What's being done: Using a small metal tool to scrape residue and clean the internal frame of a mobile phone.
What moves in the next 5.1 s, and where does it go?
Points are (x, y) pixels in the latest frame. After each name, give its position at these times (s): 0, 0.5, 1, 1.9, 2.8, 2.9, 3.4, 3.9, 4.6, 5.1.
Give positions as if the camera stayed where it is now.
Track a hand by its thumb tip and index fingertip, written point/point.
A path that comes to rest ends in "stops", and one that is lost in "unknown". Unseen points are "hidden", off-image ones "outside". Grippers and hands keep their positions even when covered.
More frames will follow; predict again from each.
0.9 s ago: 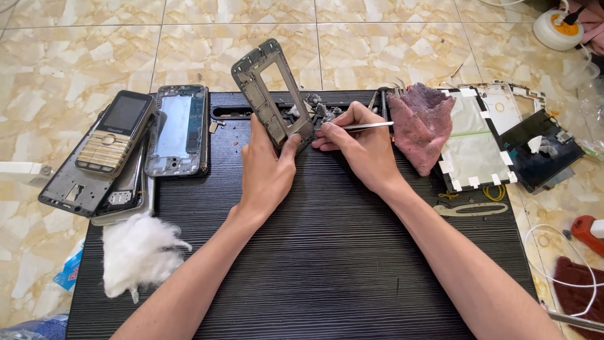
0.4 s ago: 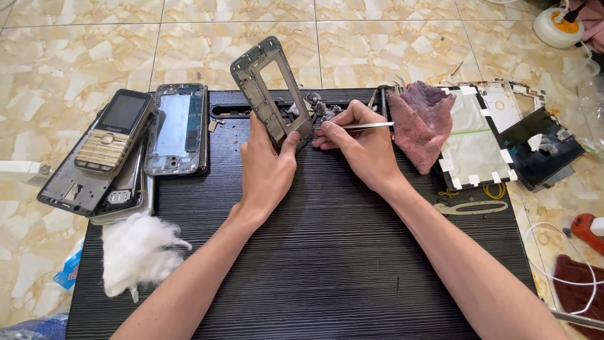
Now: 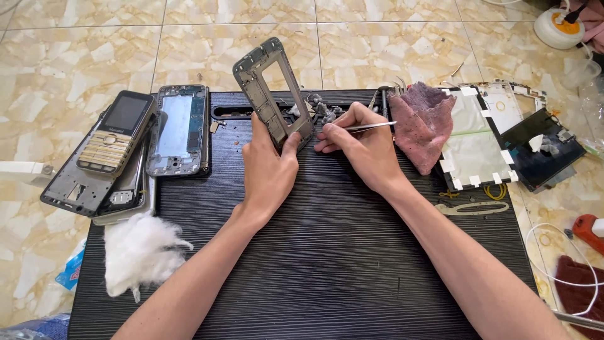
gray phone internal frame: (274, 93) (279, 92) stops
left hand: (289, 135)/(270, 105) (294, 133)/(274, 107) (299, 137)/(276, 110) stops

